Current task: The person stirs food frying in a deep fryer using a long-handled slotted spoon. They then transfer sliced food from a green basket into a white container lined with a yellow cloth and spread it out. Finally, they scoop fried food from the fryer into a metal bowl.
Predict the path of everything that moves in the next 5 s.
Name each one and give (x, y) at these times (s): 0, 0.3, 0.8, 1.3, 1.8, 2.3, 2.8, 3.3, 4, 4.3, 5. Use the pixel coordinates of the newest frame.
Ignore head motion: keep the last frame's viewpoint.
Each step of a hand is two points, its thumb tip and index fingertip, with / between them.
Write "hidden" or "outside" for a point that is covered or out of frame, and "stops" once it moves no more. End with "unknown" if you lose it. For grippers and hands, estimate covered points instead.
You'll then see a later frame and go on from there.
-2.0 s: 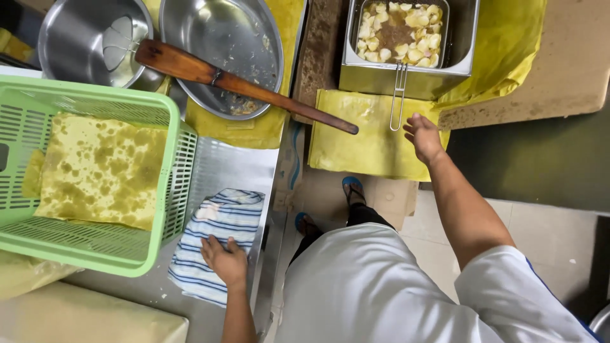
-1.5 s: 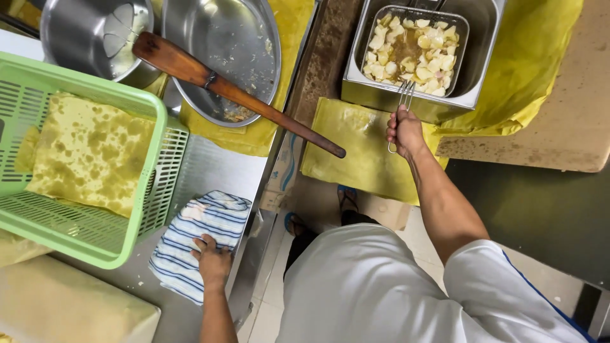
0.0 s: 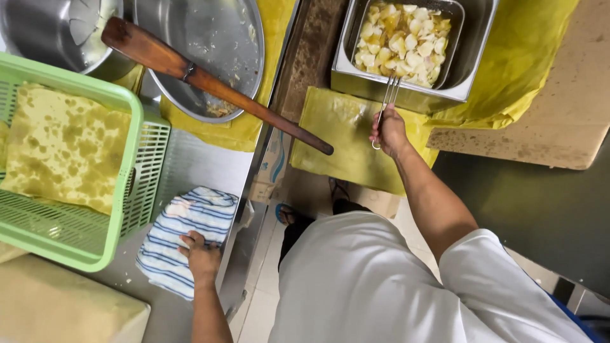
left hand: (212, 244)/(191, 232) (212, 246)/(190, 233) (212, 245)/(190, 232) (205, 239)/(202, 240) (195, 242)/(197, 248) (192, 241)/(193, 252) (193, 248)/(190, 251) (200, 249)/(188, 253) (206, 256)/(188, 257) (206, 254)/(189, 257) (208, 252)/(197, 243)
right hand: (392, 104)/(377, 117) (390, 117)/(375, 128) (398, 142)/(380, 159) (313, 141)/(323, 122) (330, 183)/(340, 169) (298, 171)/(309, 149) (296, 166)/(297, 148) (357, 258)/(367, 243) (356, 249)/(364, 239) (346, 208)/(352, 198) (266, 147)/(271, 110)

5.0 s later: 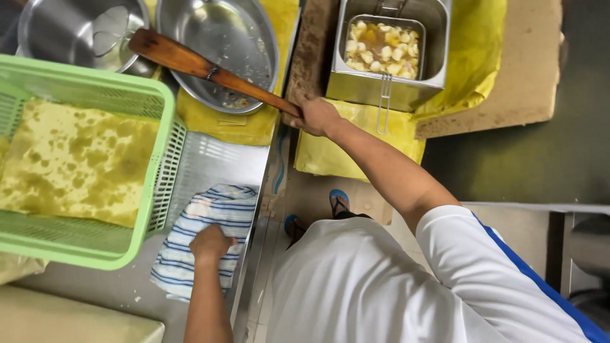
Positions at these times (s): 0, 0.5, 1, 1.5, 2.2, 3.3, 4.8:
long wooden-handled skimmer: (213, 73) (243, 43) (455, 69) (460, 78) (476, 81) (456, 72) (455, 58)
left hand: (234, 242)/(219, 237) (235, 239)/(221, 235) (247, 229)/(235, 232) (429, 183)/(425, 179) (386, 157)/(376, 153) (367, 151)/(386, 133) (365, 154)/(376, 155)
right hand: (292, 123)/(294, 90) (301, 127)/(300, 119) (460, 150)/(463, 153) (442, 158)/(445, 158) (492, 144)/(489, 125) (517, 170)/(512, 138) (482, 137)/(486, 112)

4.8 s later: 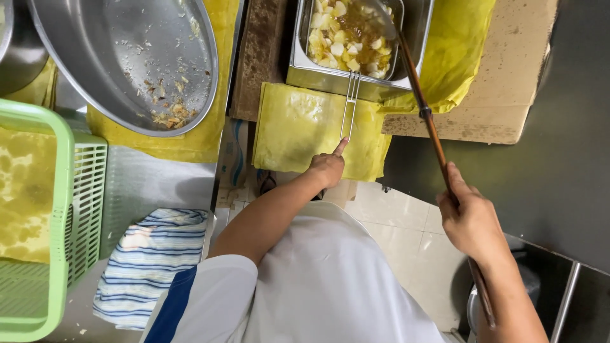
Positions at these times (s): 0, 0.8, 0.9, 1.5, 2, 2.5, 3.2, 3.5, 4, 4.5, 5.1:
long wooden-handled skimmer: (425, 112) (415, 105) (408, 114) (444, 111) (415, 111) (454, 116) (413, 133) (423, 117) (428, 130) (434, 136) (423, 116)
left hand: (324, 172)/(336, 168) (331, 175)/(334, 167) (331, 175)/(334, 167) (323, 173)/(334, 176) stops
right hand: (442, 197)/(451, 163) (425, 184)/(432, 155) (426, 193)/(430, 162) (451, 197)/(464, 167) (434, 193)/(442, 160) (466, 210)/(477, 175) (447, 218)/(449, 184) (445, 200)/(451, 165) (464, 215)/(463, 177) (482, 225)/(479, 185) (455, 198)/(457, 166)

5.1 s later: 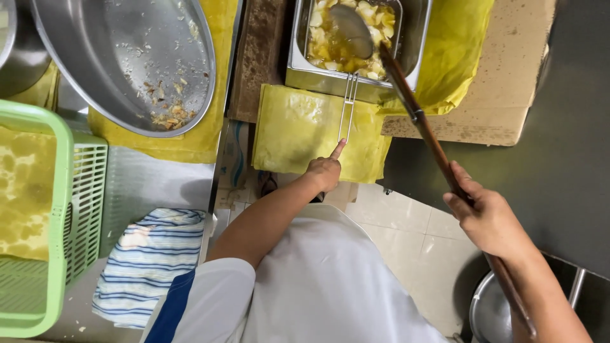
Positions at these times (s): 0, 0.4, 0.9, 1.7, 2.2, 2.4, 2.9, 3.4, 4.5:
long wooden-handled skimmer: (417, 116) (406, 118) (413, 114) (407, 96) (427, 111) (426, 126) (420, 132) (426, 123) (435, 150)
left hand: (323, 178)/(332, 177) (322, 177)/(331, 179) (323, 178)/(332, 177) (329, 179)/(336, 156) (331, 184)/(332, 170) (331, 185)/(332, 170) (335, 187)/(334, 172) (335, 187)/(333, 174) (325, 182)/(331, 180)
right hand: (450, 198)/(452, 167) (439, 196)/(442, 164) (453, 197)/(455, 162) (422, 169)/(430, 142) (432, 192)/(442, 164) (434, 205)/(442, 176) (427, 211)/(434, 180) (428, 205)/(436, 177) (442, 236)/(450, 205)

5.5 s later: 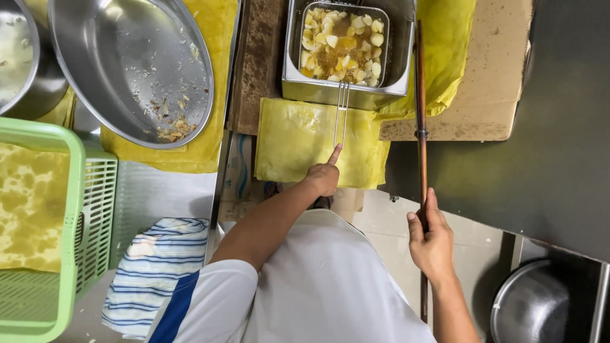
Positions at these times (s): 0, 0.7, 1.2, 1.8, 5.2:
long wooden-handled skimmer: (421, 133) (404, 147) (396, 159) (298, 102) hidden
wide steel bowl with crumbs: (131, 65) (131, 65) (131, 65) (131, 65) (138, 83)
left hand: (332, 191)/(330, 175) (324, 183)/(333, 165) (319, 184)/(329, 185) (324, 181)/(320, 161) (160, 145)/(145, 139)
right hand: (412, 216)/(428, 190) (393, 214)/(399, 202) (387, 224)/(388, 231) (333, 179)/(333, 154) unknown

